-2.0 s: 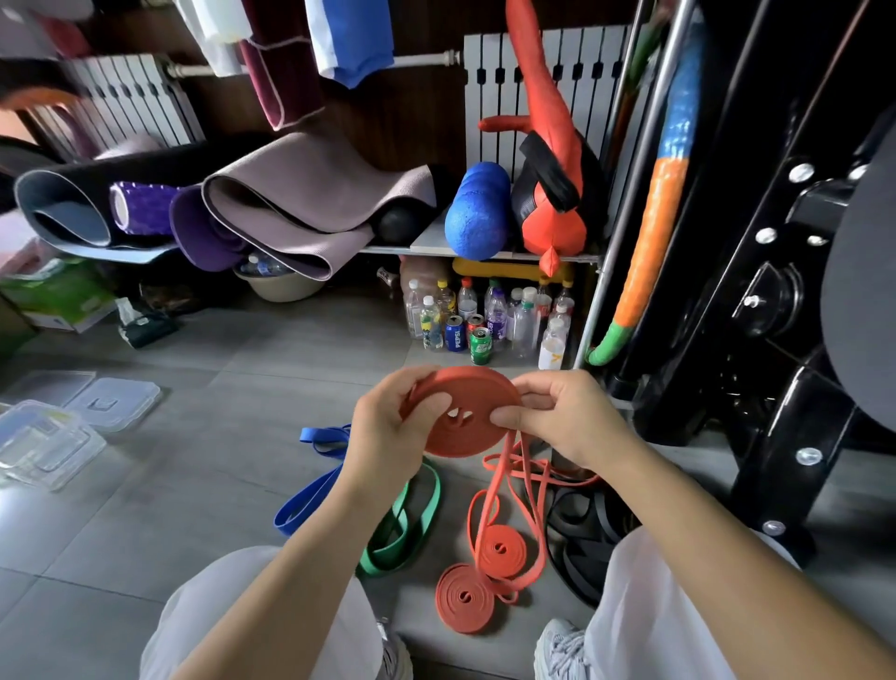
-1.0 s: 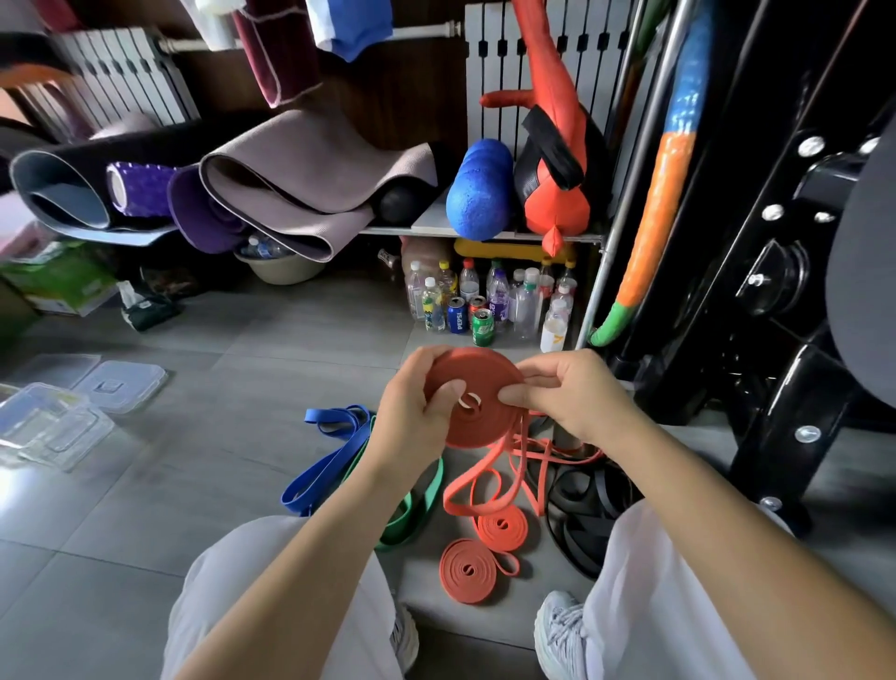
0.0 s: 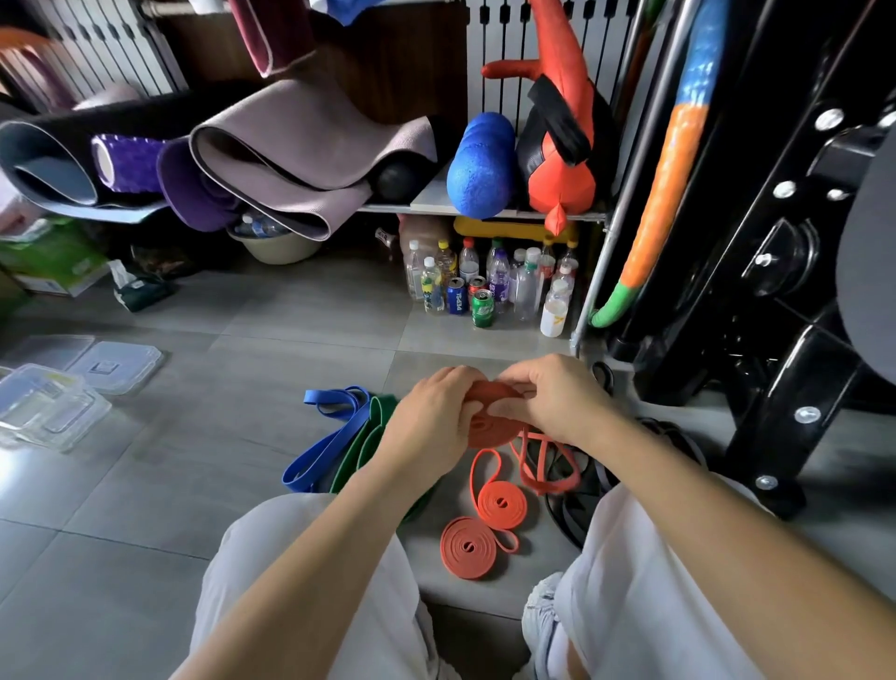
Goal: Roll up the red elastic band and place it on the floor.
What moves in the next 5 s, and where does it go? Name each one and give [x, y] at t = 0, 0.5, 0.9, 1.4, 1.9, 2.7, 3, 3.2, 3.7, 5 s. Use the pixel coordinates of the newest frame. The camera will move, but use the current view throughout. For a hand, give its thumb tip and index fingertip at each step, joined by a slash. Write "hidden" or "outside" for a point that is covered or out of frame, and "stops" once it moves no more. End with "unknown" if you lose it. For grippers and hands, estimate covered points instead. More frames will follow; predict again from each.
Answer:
red elastic band: [490, 418] [456, 364] [487, 395] [469, 374] [490, 398] [470, 368] [471, 368] [475, 341] [482, 455] [478, 448]
left hand: [478, 398]/[484, 378] [424, 351]/[430, 339] [471, 396]/[480, 335] [447, 360]/[447, 330] [465, 387]/[485, 341] [448, 358]/[445, 324] [423, 323]/[444, 338] [436, 294]/[453, 306] [454, 441]/[460, 429] [496, 494]/[493, 473]
right hand: [485, 404]/[483, 390] [492, 382]/[495, 363] [491, 394]/[491, 375] [493, 375]/[490, 354] [489, 390]/[485, 373] [509, 347]/[504, 319] [501, 346]/[495, 326] [503, 317]/[503, 303] [506, 451]/[505, 449] [487, 434]/[486, 426]

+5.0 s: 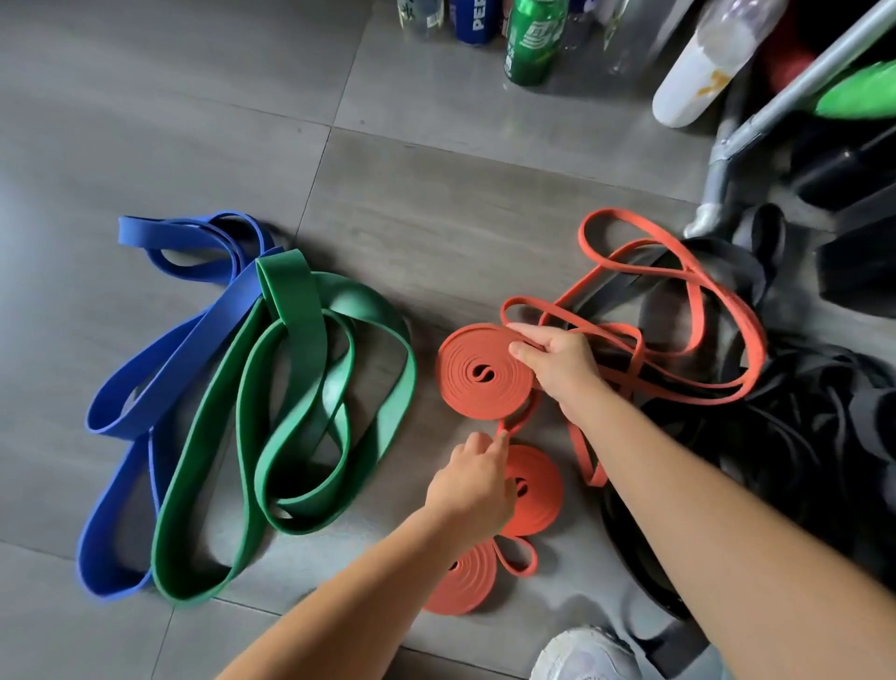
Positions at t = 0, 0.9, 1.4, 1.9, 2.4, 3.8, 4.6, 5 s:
red elastic band: [484, 373] [469, 372] [493, 386] [494, 399] stops
left hand: [510, 476]/[507, 421] [538, 487]/[526, 407] [520, 491]/[539, 426] [467, 468]/[488, 406] [455, 467]/[492, 406] unknown
right hand: [507, 348]/[505, 325] [486, 339]/[476, 320] [509, 354]/[499, 337] [512, 369]/[512, 328] [510, 447]/[533, 382] unknown

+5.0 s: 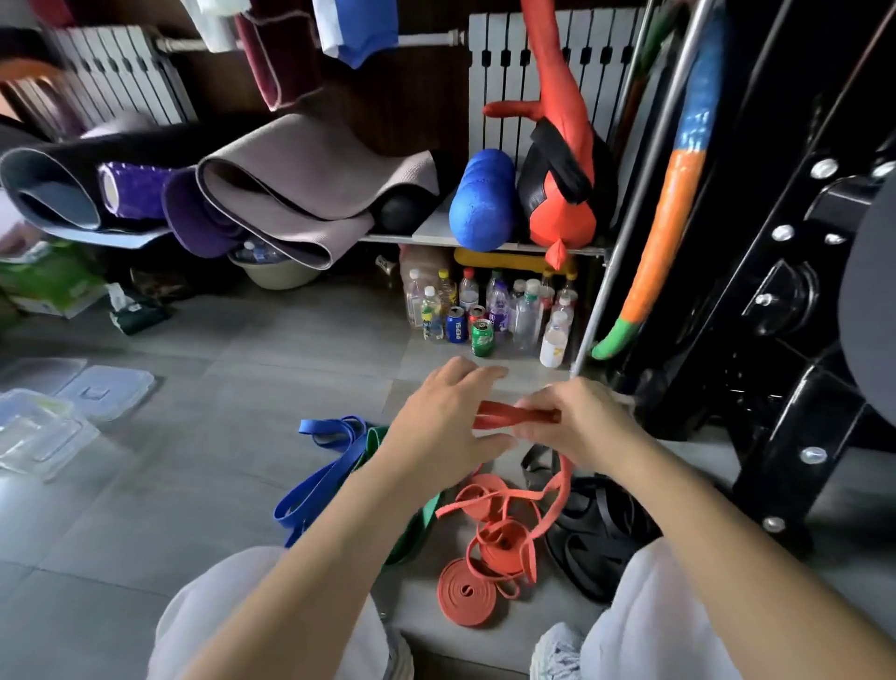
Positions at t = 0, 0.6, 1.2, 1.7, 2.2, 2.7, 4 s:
red elastic band: [504, 415] [482, 401] [492, 398] [484, 417] [479, 392] [478, 434] [482, 387]
left hand: [510, 432]/[505, 368] [480, 408]/[478, 401] [489, 392]/[496, 384] [483, 423]/[485, 405] [479, 401]/[481, 391] [476, 435]/[481, 425] [465, 381]/[476, 370]
right hand: [508, 426]/[501, 422] [483, 417]/[480, 396] [490, 413]/[489, 403] [484, 428]/[482, 426] [489, 411]/[485, 387] [478, 443]/[470, 441] [488, 416]/[490, 401]

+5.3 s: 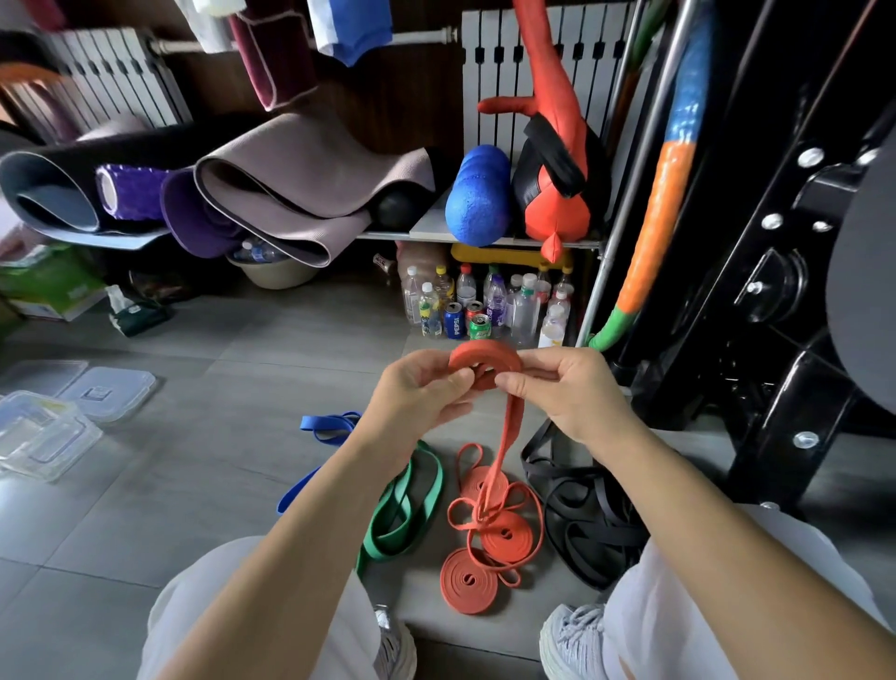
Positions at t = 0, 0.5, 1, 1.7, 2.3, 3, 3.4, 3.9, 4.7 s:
red elastic band: [484, 363] [478, 401] [458, 351] [474, 383] [481, 305] [466, 348] [466, 425] [435, 366] [459, 495]
left hand: [472, 374]/[476, 359] [466, 393]/[476, 380] [434, 346]/[447, 330] [467, 381]/[470, 342] [462, 292]/[475, 273] [431, 339]/[457, 322] [465, 430]/[468, 380] [416, 370]/[420, 349] [454, 488]/[459, 474]
right hand: [494, 383]/[491, 361] [482, 412]/[475, 393] [476, 393]/[480, 364] [483, 404]/[475, 384] [509, 334]/[509, 300] [488, 388]/[478, 359] [466, 452]/[455, 428] [515, 484]/[521, 488] [500, 546]/[504, 467]

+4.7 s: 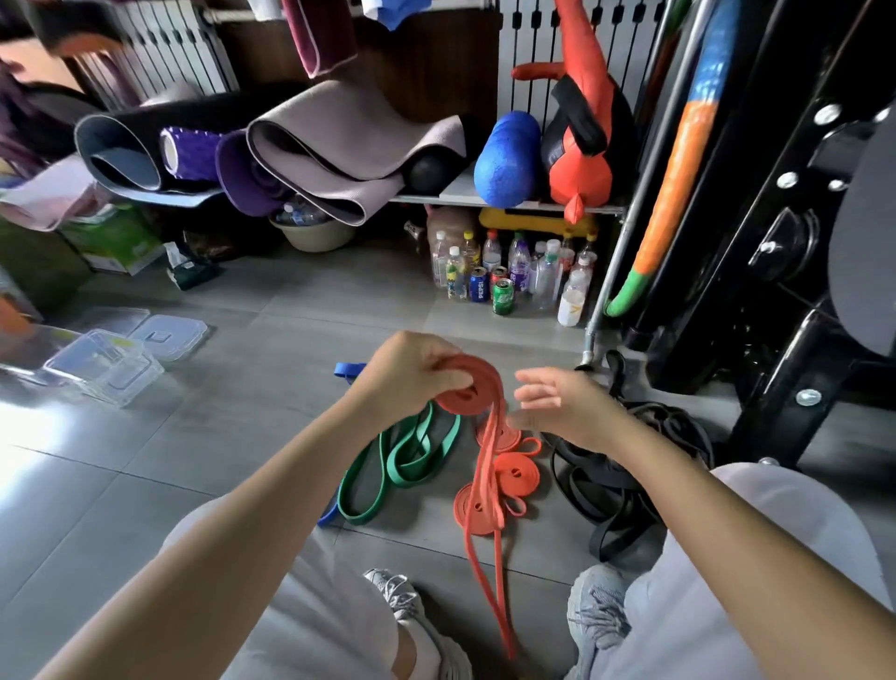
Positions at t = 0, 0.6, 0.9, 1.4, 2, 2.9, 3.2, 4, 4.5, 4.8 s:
red elastic band: [469, 386] [480, 419] [485, 419] [483, 419] [476, 405] [477, 389] [476, 367] [480, 384] [475, 365] [483, 416]
left hand: [465, 380]/[470, 370] [477, 415]/[481, 396] [475, 416]/[478, 398] [463, 402]/[471, 394] [452, 404]/[463, 387] [470, 386]/[475, 366] [467, 368]/[462, 346] [458, 370]/[481, 331] [452, 364]/[446, 323] [473, 404]/[498, 352]
right hand: [501, 430]/[510, 380] [500, 410]/[497, 395] [504, 420]/[498, 404] [501, 430]/[499, 409] [490, 433]/[488, 412] [499, 412]/[494, 392] [502, 400]/[499, 368] [512, 399]/[506, 377] [501, 386]/[496, 363] [492, 417]/[487, 401]

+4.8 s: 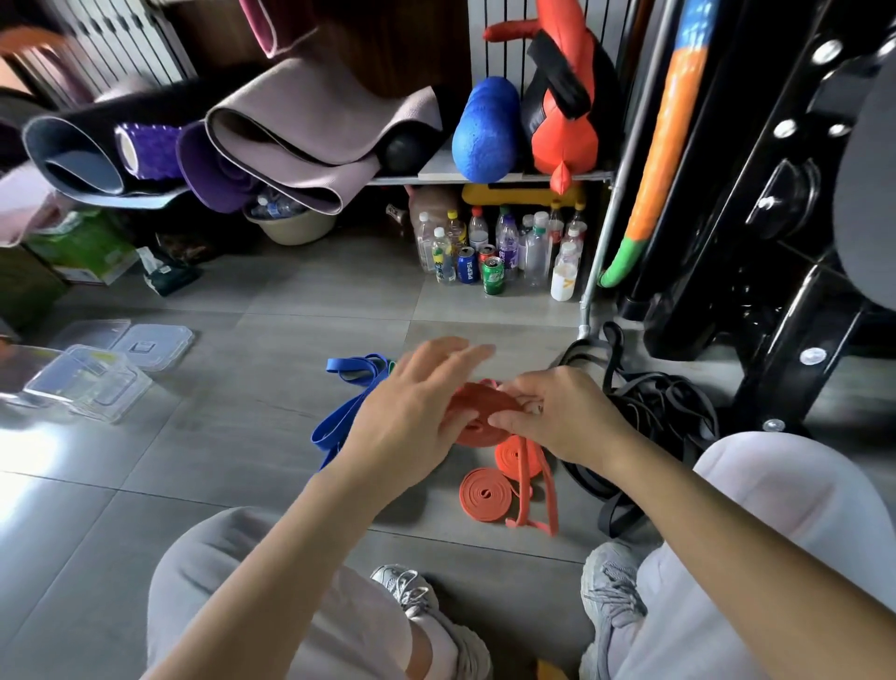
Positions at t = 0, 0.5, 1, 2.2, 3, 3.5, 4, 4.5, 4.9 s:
red elastic band: [479, 415] [480, 387] [483, 385] [488, 378] [488, 383] [489, 348] [491, 390] [501, 411] [501, 476]
left hand: [467, 403]/[489, 345] [450, 377]/[475, 348] [453, 361]/[462, 338] [462, 360]/[467, 331] [472, 361]/[493, 333] [457, 344]/[455, 317] [495, 355]/[500, 346] [495, 382]/[502, 357] [491, 451]/[501, 427]
right hand: [488, 415]/[481, 397] [496, 401]/[492, 385] [510, 397]/[511, 373] [516, 380]/[514, 357] [505, 382]/[504, 356] [529, 354]/[535, 338] [503, 382]/[505, 360] [517, 403]/[520, 385] [520, 482]/[518, 458]

